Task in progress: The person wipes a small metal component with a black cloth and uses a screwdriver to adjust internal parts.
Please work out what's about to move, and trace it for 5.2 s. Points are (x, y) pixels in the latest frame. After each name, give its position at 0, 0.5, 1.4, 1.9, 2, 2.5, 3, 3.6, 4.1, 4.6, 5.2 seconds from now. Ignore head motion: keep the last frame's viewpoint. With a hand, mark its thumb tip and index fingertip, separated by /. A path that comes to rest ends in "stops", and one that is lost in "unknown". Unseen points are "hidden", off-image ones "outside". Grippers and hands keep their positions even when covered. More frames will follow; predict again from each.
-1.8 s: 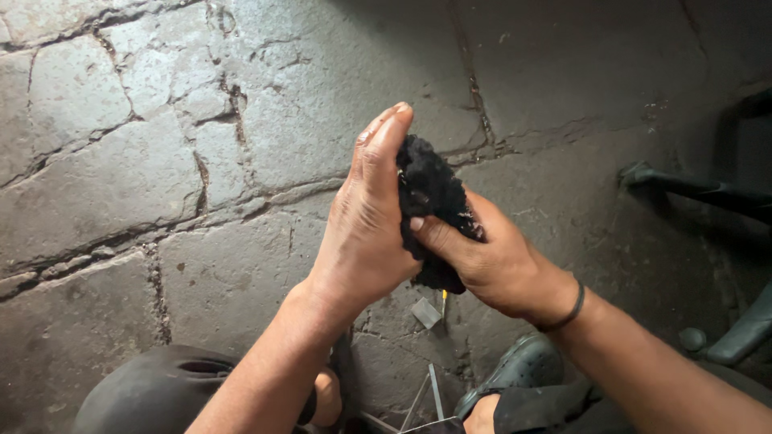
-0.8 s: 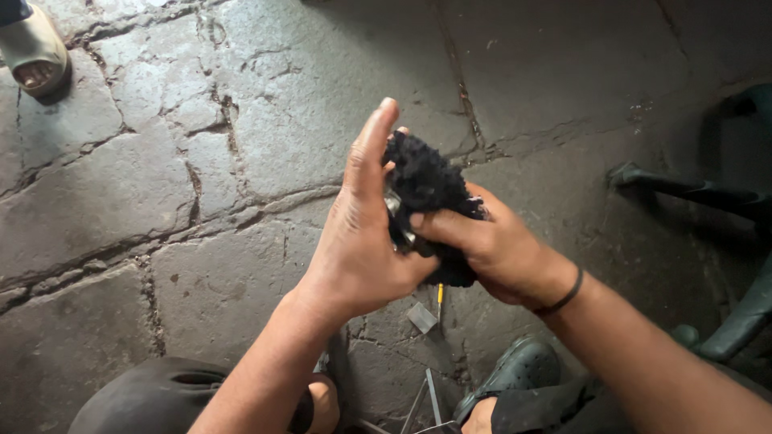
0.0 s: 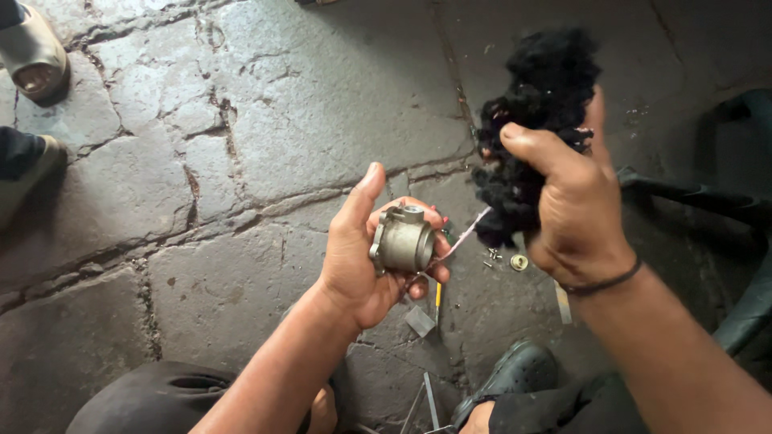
small round metal housing: (403, 240) (395, 231) (378, 212) (392, 224) (388, 224) (368, 213) (367, 217) (349, 218) (359, 206) (376, 234) (336, 205)
black cloth: (536, 130) (394, 259) (550, 148) (443, 216) (435, 226) (488, 220) (497, 162) (456, 192) (420, 204) (445, 228) (493, 177)
left hand: (368, 168)/(430, 222) (348, 164)/(431, 204) (352, 176)/(413, 181) (381, 199)/(418, 180) (379, 200)/(413, 179) (339, 190)/(419, 149) (328, 199)/(430, 146) (310, 198)/(412, 126) (323, 194)/(414, 148) (332, 198)/(401, 208) (298, 184)/(367, 160)
right hand: (513, 135)/(536, 77) (408, 262)/(386, 230) (570, 96)/(527, 115) (421, 209)/(419, 199) (413, 217)/(414, 194) (488, 214)/(468, 198) (531, 128)/(508, 117) (469, 148)/(472, 148) (415, 211)/(425, 180) (432, 204)/(426, 185) (521, 122)/(482, 138)

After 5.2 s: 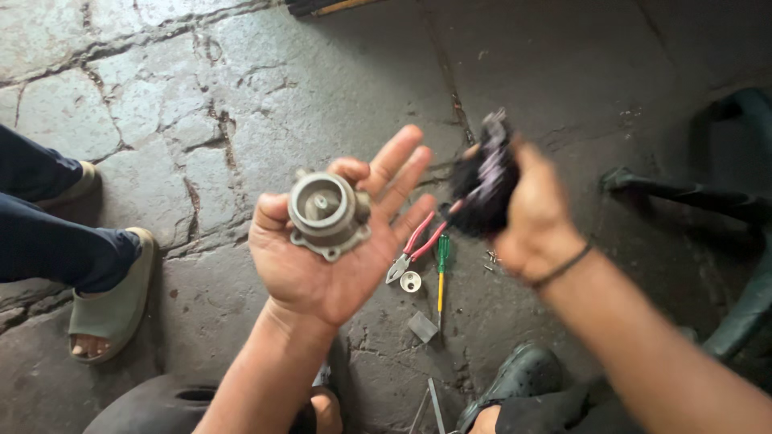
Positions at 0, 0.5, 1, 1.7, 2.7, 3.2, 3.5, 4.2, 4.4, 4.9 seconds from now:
small round metal housing: (327, 212) (354, 213) (355, 164) (371, 180) (378, 202) (376, 202) (381, 198) (379, 201) (383, 201) (365, 194)
black cloth: (485, 181) (468, 173) (356, 257) (513, 153) (391, 219) (447, 185) (389, 218) (395, 225) (396, 237) (487, 148)
left hand: (289, 192)/(357, 167) (325, 193)/(388, 163) (321, 174)/(392, 166) (335, 167)/(392, 184) (358, 172)/(407, 191) (337, 169)/(409, 192) (351, 168)/(408, 186) (349, 169)/(399, 186) (364, 174)/(393, 192) (329, 165)/(383, 185)
right hand: (511, 126)/(474, 143) (486, 130)/(474, 135) (354, 258)/(353, 228) (538, 105)/(504, 119) (397, 245)/(373, 218) (453, 185)/(444, 160) (395, 247)/(378, 213) (399, 234)/(382, 204) (391, 230)/(380, 212) (527, 109)/(466, 111)

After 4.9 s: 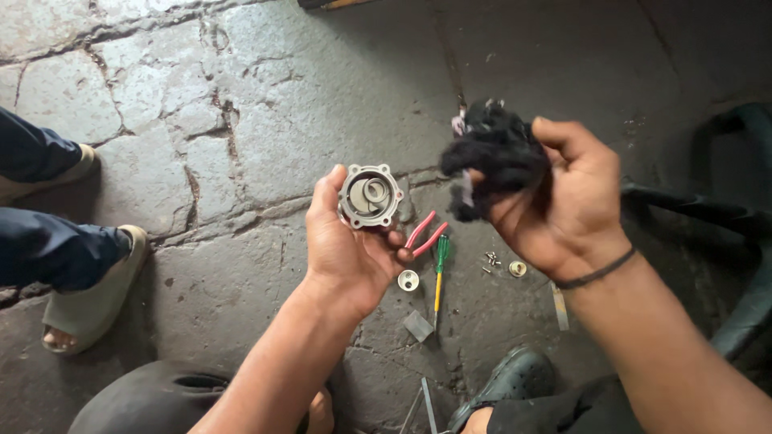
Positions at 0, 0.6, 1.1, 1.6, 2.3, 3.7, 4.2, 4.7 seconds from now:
small round metal housing: (369, 198) (371, 194) (372, 191) (388, 202) (391, 189) (390, 201) (398, 206) (406, 212)
black cloth: (495, 157) (408, 201) (522, 148) (588, 136) (450, 244) (500, 166) (438, 204) (478, 184)
left hand: (334, 167)/(388, 190) (372, 183)/(411, 188) (331, 165)/(396, 190) (349, 169)/(416, 207) (392, 174)/(402, 188) (368, 160)/(393, 210) (390, 180)/(423, 228) (382, 169)/(416, 217)
right hand: (536, 119)/(475, 119) (398, 216)/(421, 193) (565, 111)/(506, 115) (634, 107)/(594, 123) (455, 198)/(439, 220) (491, 162)/(499, 148) (425, 203)/(443, 194) (503, 159)/(467, 157)

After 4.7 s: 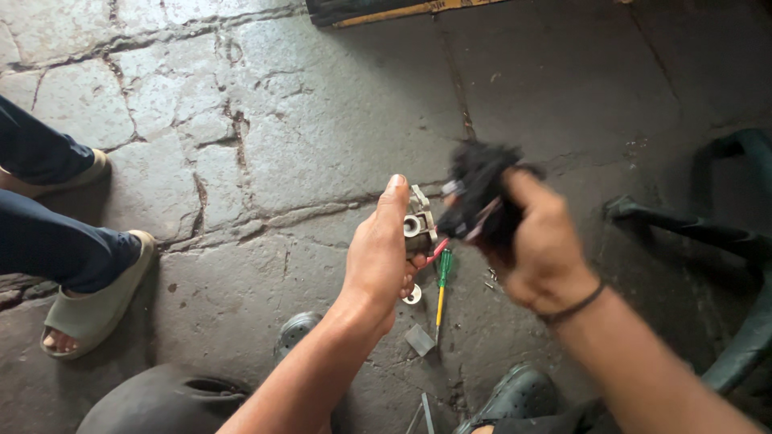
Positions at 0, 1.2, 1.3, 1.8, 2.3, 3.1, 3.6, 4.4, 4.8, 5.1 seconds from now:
small round metal housing: (415, 222) (399, 212) (385, 205) (392, 222) (417, 238) (384, 218) (378, 219) (388, 204) (437, 262) (438, 255)
black cloth: (485, 195) (448, 206) (435, 211) (443, 206) (468, 200) (433, 231) (414, 234) (484, 168) (453, 228) (498, 174)
left hand: (393, 180)/(424, 227) (368, 180)/(416, 204) (364, 183)/(415, 198) (363, 189)/(402, 210) (394, 195)/(418, 226) (380, 175)/(379, 212) (372, 168)/(376, 205) (423, 211)/(387, 185) (462, 283)/(421, 180) (463, 282)/(406, 168)
right hand: (510, 172)/(475, 169) (432, 219)/(460, 191) (427, 230)/(455, 189) (450, 216)/(460, 180) (478, 182)/(459, 183) (429, 243)/(427, 218) (425, 253)/(406, 179) (514, 197)/(480, 128) (443, 213)/(445, 208) (492, 145)/(487, 150)

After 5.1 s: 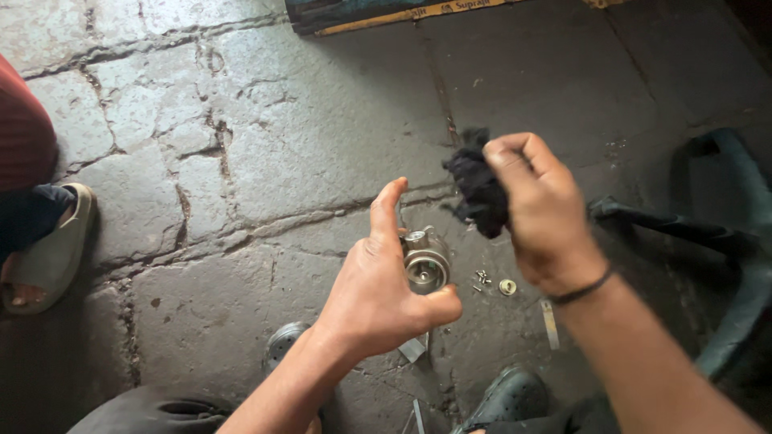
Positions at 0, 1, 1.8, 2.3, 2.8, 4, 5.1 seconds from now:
small round metal housing: (422, 264) (408, 252) (401, 238) (403, 237) (407, 237) (382, 211) (357, 189)
black cloth: (480, 183) (430, 225) (441, 217) (438, 224) (438, 214) (445, 208) (392, 247)
yellow screwdriver with green handle: (426, 306) (426, 306) (426, 306) (426, 306) (426, 306) (426, 306) (439, 275)
left hand: (446, 292)/(389, 178) (435, 276)/(392, 177) (433, 262)/(387, 173) (436, 261)/(394, 177) (430, 256)/(402, 185) (414, 224)/(375, 173) (400, 187)/(383, 183)
right hand: (473, 155)/(469, 159) (412, 226)/(411, 219) (440, 247)/(422, 204) (424, 211)/(418, 207) (428, 215)/(424, 199) (458, 229)/(433, 189) (430, 297)/(438, 300)

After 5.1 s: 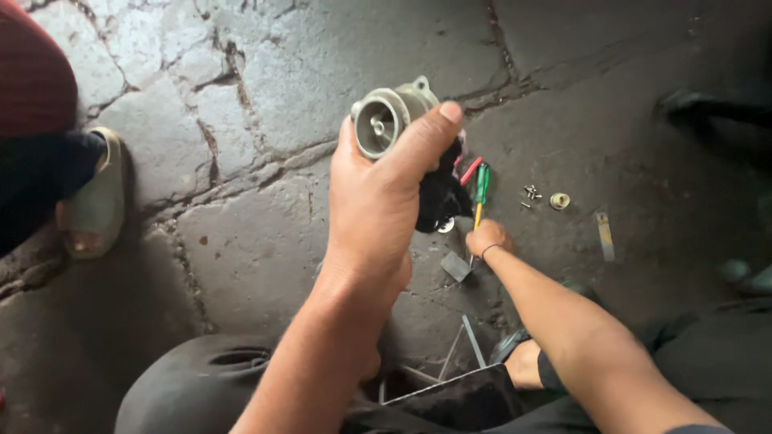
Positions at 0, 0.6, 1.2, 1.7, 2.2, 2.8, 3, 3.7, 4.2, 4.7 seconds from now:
small round metal housing: (392, 121) (456, 123) (496, 164) (505, 177) (502, 170) (497, 162) (495, 162) (501, 172) (500, 184) (500, 178)
black cloth: (440, 193) (464, 214) hidden hidden (486, 255) (484, 250) (481, 250) (508, 237) (511, 240) (505, 246)
yellow screwdriver with green handle: (479, 211) outside outside outside outside outside outside outside outside outside
left hand: (450, 114)/(426, 109) (516, 158)/(463, 107) (525, 207)/(503, 114) (522, 225)/(518, 103) (522, 224)/(511, 119) (521, 216)/(508, 113) (520, 215)/(509, 113) (518, 227)/(519, 116) (517, 240)/(529, 125) (525, 236)/(540, 115)
right hand: (469, 233)/(477, 236) (608, 57)/(600, 63) (614, 88)/(656, 46) (610, 70)/(640, 37) (596, 83)/(612, 53) (610, 75)/(627, 50) (599, 88)/(615, 61) (606, 76)/(629, 43) (597, 86)/(622, 52) (655, 64)/(691, 32)

